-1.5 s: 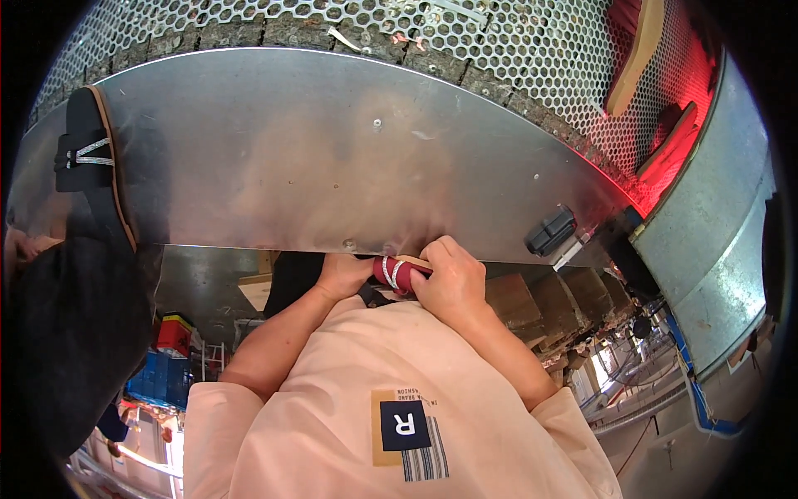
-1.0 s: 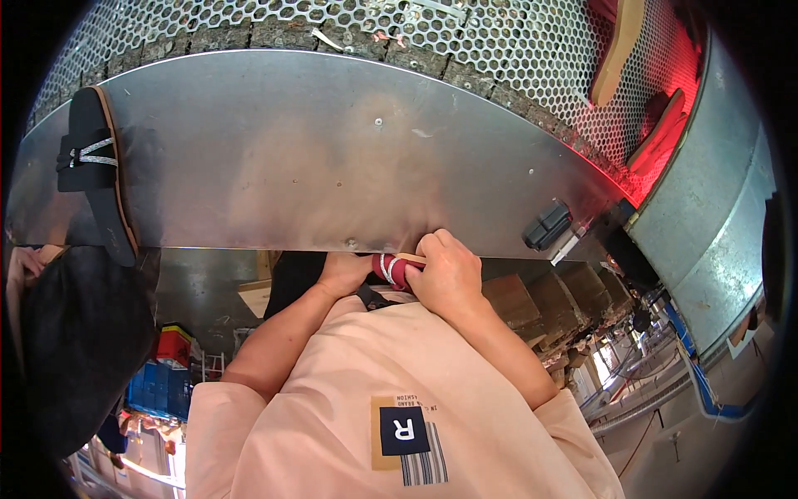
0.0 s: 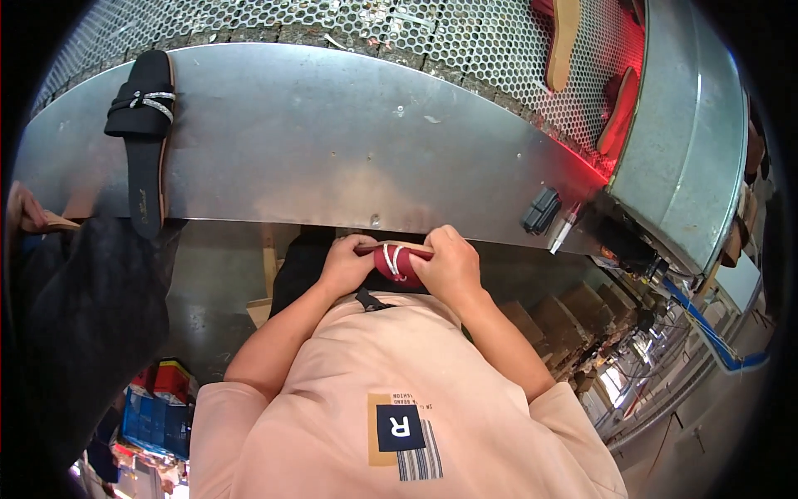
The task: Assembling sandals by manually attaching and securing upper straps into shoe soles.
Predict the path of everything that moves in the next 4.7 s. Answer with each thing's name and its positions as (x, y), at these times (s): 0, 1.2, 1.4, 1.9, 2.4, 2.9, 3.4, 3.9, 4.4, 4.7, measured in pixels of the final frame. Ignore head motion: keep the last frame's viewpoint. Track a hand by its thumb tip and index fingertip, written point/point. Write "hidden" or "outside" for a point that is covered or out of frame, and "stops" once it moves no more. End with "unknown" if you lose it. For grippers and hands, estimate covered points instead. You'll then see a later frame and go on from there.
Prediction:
red slide sandal with tan sole: (390, 257) (438, 302) (429, 250) (417, 256) (474, 259) (498, 331) (509, 343) (519, 339) (525, 336) (525, 336)
left hand: (383, 256)/(375, 245) (432, 305)/(434, 284) (419, 261)/(414, 252) (392, 243)/(439, 255) (470, 281)/(472, 262) (479, 374)/(497, 332) (499, 359)/(511, 341) (512, 356)/(524, 344) (493, 372)/(515, 341) (497, 369)/(518, 342)
right hand: (415, 257)/(430, 247) (489, 302)/(484, 285) (529, 256)/(540, 212) (480, 316)/(482, 261) (514, 295)/(504, 271) (507, 334)/(500, 318) (521, 349)/(518, 336) (528, 347)/(526, 340) (530, 343)/(533, 333) (534, 340)/(536, 332)

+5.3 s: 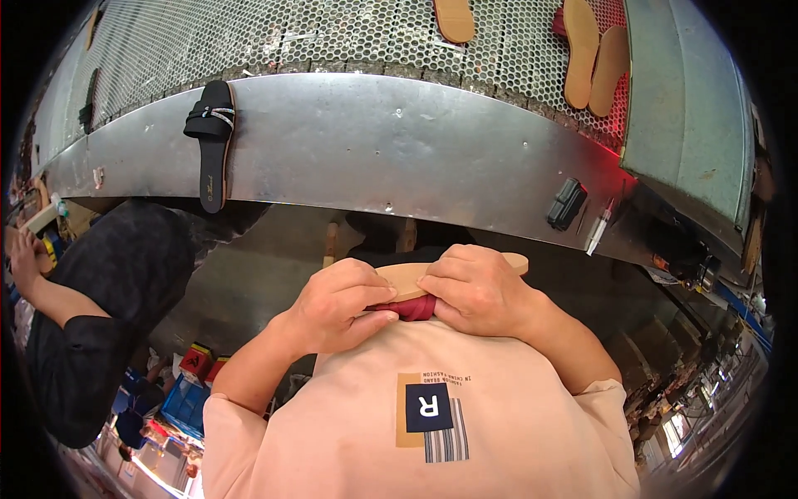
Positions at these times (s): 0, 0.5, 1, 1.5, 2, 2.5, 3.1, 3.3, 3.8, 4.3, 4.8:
red slide sandal with tan sole: (414, 282) (412, 277) (416, 281) (437, 271) (442, 279) (448, 278) (453, 279) (455, 276) (442, 279) (402, 294) (455, 187)
left hand: (390, 316)/(389, 294) (403, 322)/(402, 292) (402, 317)/(409, 297) (400, 320)/(405, 299) (403, 331)/(411, 312) (439, 322)/(442, 294) (446, 307)/(450, 290) (446, 307)/(449, 286) (439, 305)/(435, 287) (400, 320)/(394, 299) (368, 228)/(361, 202)
right hand: (438, 297)/(431, 284) (422, 313)/(413, 285) (427, 311)/(421, 294) (455, 310)/(446, 271) (463, 299)/(457, 281) (467, 298)/(460, 284) (465, 301)/(461, 288) (467, 294)/(464, 282) (453, 294)/(451, 289) (418, 303)/(405, 283) (463, 218)/(451, 209)

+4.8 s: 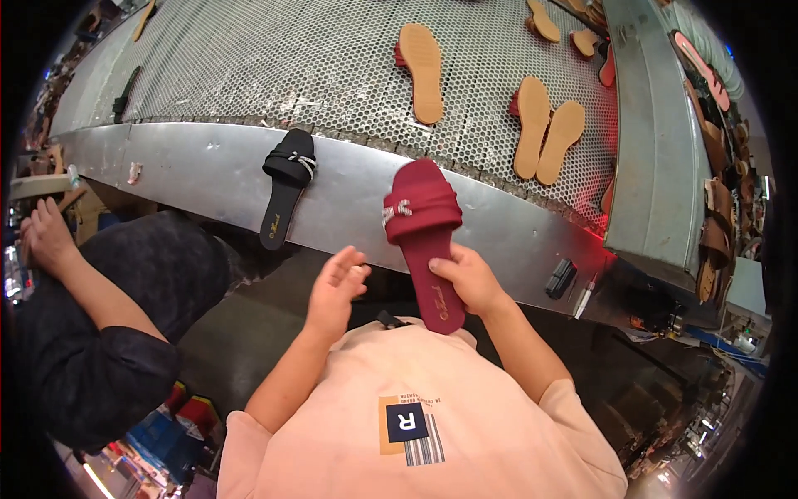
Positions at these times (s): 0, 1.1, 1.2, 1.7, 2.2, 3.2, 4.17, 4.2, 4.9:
red slide sandal with tan sole: (426, 243) (240, 190) (241, 196) (255, 197) stops
red slide sandal with tan sole: (423, 71) (423, 71) (423, 71) (427, 68) (486, 164) (540, 223) (571, 238) (572, 238) (584, 254)
left hand: (354, 268)/(352, 249) (265, 208)/(261, 201) (266, 218)/(260, 214) (271, 219)/(242, 213) (377, 130)/(366, 116) (470, 248)/(490, 231) (507, 278)/(527, 260) (507, 278)/(527, 260) (521, 285)/(541, 274)
right hand: (429, 267)/(422, 260) (453, 209)/(463, 192) (450, 186)/(467, 164) (418, 114)/(441, 85) (504, 223)/(476, 203) (526, 249)/(525, 221) (544, 269)/(549, 250) (544, 268)/(551, 249) (557, 284)/(559, 268)

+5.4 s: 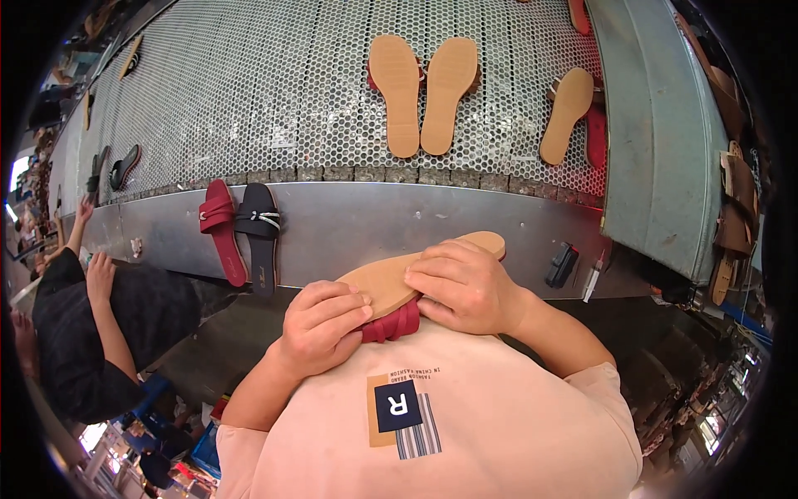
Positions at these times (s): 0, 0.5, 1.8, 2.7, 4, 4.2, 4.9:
red slide sandal with tan sole: (399, 282) (413, 289) (454, 280) (469, 305) (502, 306) (510, 301) (528, 300)
left hand: (356, 322)/(364, 311) (370, 321)/(375, 308) (422, 295)/(440, 271) (480, 310)/(490, 289) (509, 308)/(530, 291) (506, 319)/(527, 300) (522, 311)/(535, 298)
right hand: (423, 298)/(413, 277) (435, 301)/(429, 287) (525, 285)/(512, 234) (523, 310)/(510, 289) (548, 300)/(540, 290) (548, 309)/(541, 287) (559, 308)/(553, 297)

